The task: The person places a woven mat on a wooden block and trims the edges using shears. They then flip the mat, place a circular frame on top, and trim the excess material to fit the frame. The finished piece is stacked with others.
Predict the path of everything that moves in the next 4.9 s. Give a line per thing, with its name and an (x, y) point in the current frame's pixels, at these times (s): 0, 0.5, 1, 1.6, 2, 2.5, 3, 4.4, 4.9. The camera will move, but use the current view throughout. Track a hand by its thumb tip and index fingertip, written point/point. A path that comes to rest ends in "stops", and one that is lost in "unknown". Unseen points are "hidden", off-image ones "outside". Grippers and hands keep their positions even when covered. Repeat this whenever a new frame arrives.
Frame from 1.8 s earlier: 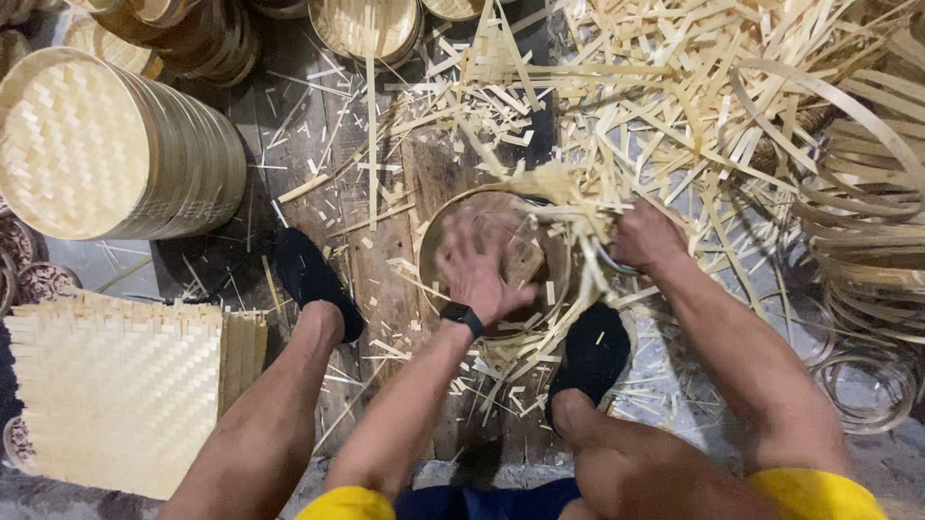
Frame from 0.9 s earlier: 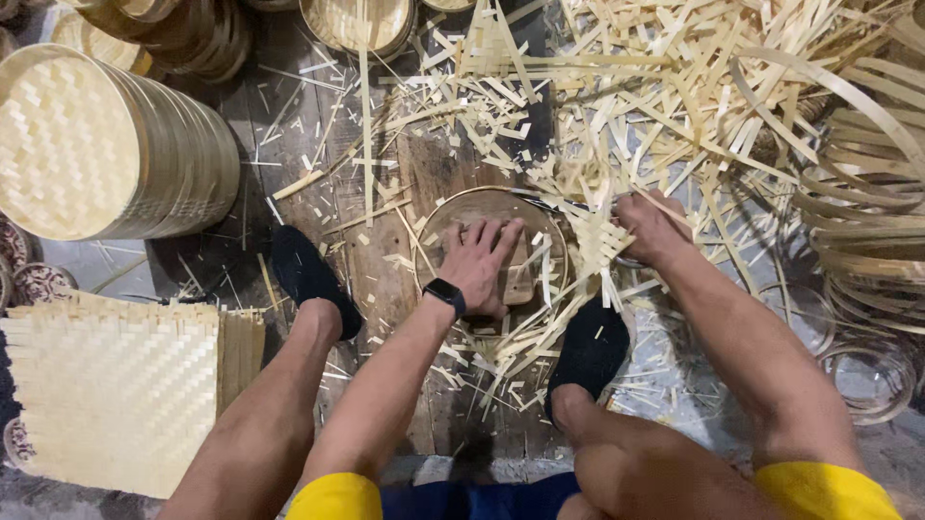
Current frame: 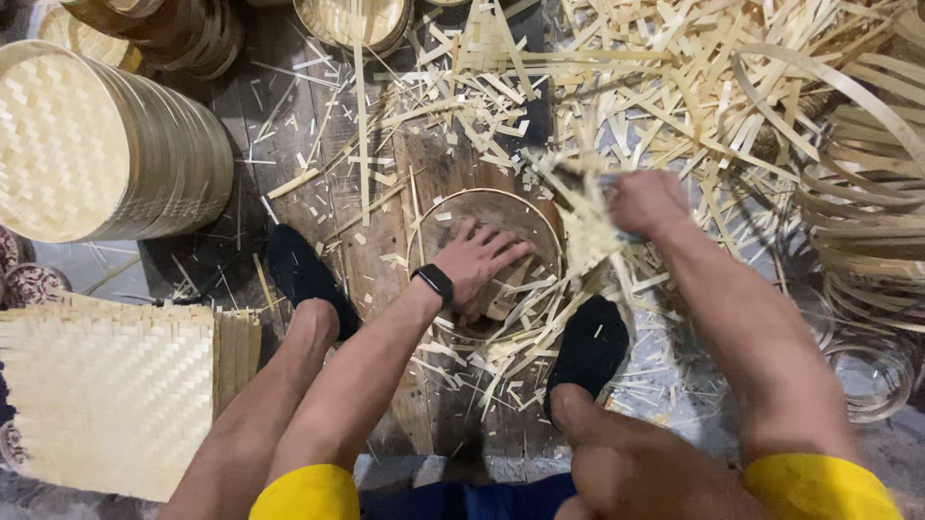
metal shears: (596, 182) (693, 302) (674, 180) (666, 184) stops
round woven bamboo tray: (484, 263) (508, 249) (508, 249) (521, 253) (510, 258) (510, 241) (504, 226) (521, 190) (377, 210)
round wooden block: (488, 266) (511, 251) (511, 251) (511, 251) (511, 261) (509, 240) (503, 225) (535, 231) (540, 235)
woven bamboo offcut: (590, 231) (630, 242) hidden hidden hidden hidden hidden hidden hidden
left hand: (474, 310)/(531, 241) (493, 215)/(449, 190) (519, 171)/(512, 169) (529, 165)/(517, 162) (450, 225)/(442, 226) (449, 269)/(454, 273) (485, 293)/(482, 298) (466, 243)/(466, 212) (275, 199)/(308, 219)
right hand: (622, 203)/(619, 194) (680, 313)/(691, 318) (659, 218)/(689, 200) (582, 235)/(587, 240) (585, 263)/(587, 267) (585, 273)/(582, 274) (566, 270)/(570, 274) (540, 248)/(550, 224) (582, 262)/(553, 239)

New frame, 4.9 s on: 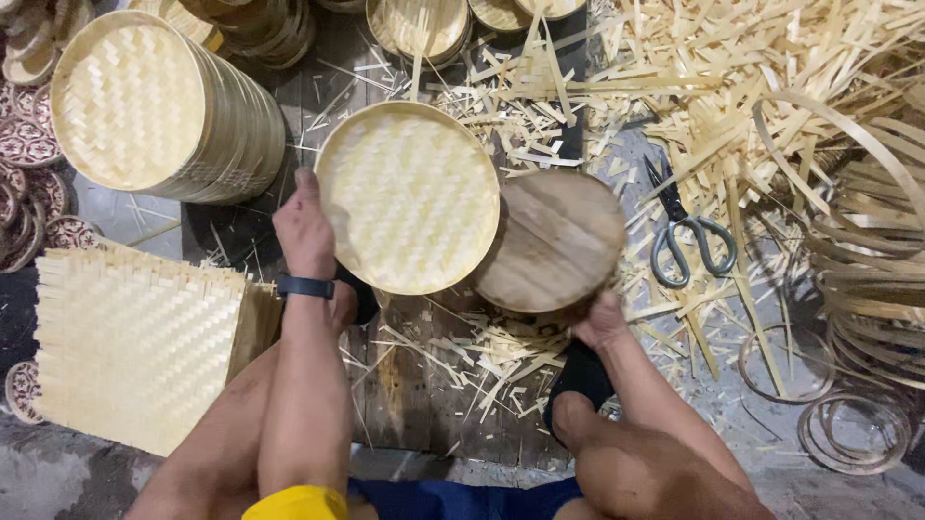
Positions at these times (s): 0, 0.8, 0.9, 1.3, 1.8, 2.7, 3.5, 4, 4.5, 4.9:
round woven bamboo tray: (406, 198) (489, 225) (492, 226) (411, 127) (108, 108) (118, 109) stops
round wooden block: (552, 241) (508, 225) (508, 225) (508, 225) (508, 225) (508, 225) (508, 225) hidden hidden hidden
square woven bamboo mat: (136, 348) (136, 348) (136, 348) (136, 348) (136, 348) (136, 348) (125, 368) (472, 202) (520, 223) (521, 218)
left hand: (311, 177)/(335, 202) (551, 259)/(538, 223) (559, 284)/(555, 245) (366, 226)/(378, 207) (161, 168)/(166, 158) (138, 184)/(136, 169) (83, 387)/(87, 379) (485, 333)/(495, 296) (447, 233)/(428, 223) (450, 230)/(438, 230)
right hand: (590, 269)/(562, 248) (567, 313)/(572, 308) (571, 312)/(575, 306) (574, 307)/(580, 303) (577, 296)/(583, 295) (586, 294)/(593, 292) (588, 297)/(593, 294) (634, 236)/(592, 240) (594, 235)/(610, 224) (657, 360)/(655, 332)

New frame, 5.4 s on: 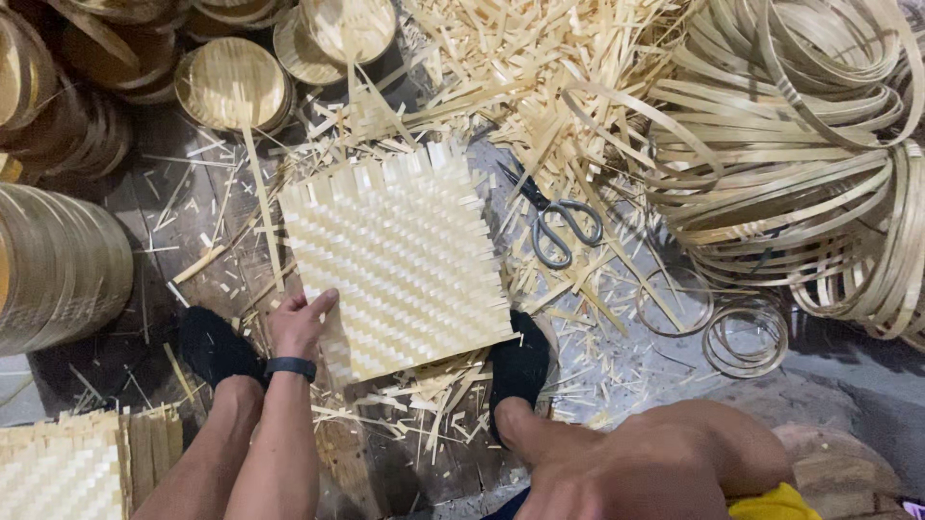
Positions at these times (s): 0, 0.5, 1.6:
square woven bamboo mat: (396, 263) (399, 264) (389, 302)
bamboo strip hoop: (643, 140) (645, 148) (438, 262)
left hand: (332, 294)/(324, 296) (334, 291)/(291, 286) (281, 284)/(299, 313)
right hand: (544, 400)/(535, 355) (667, 118)/(687, 109) (529, 188)/(525, 221)

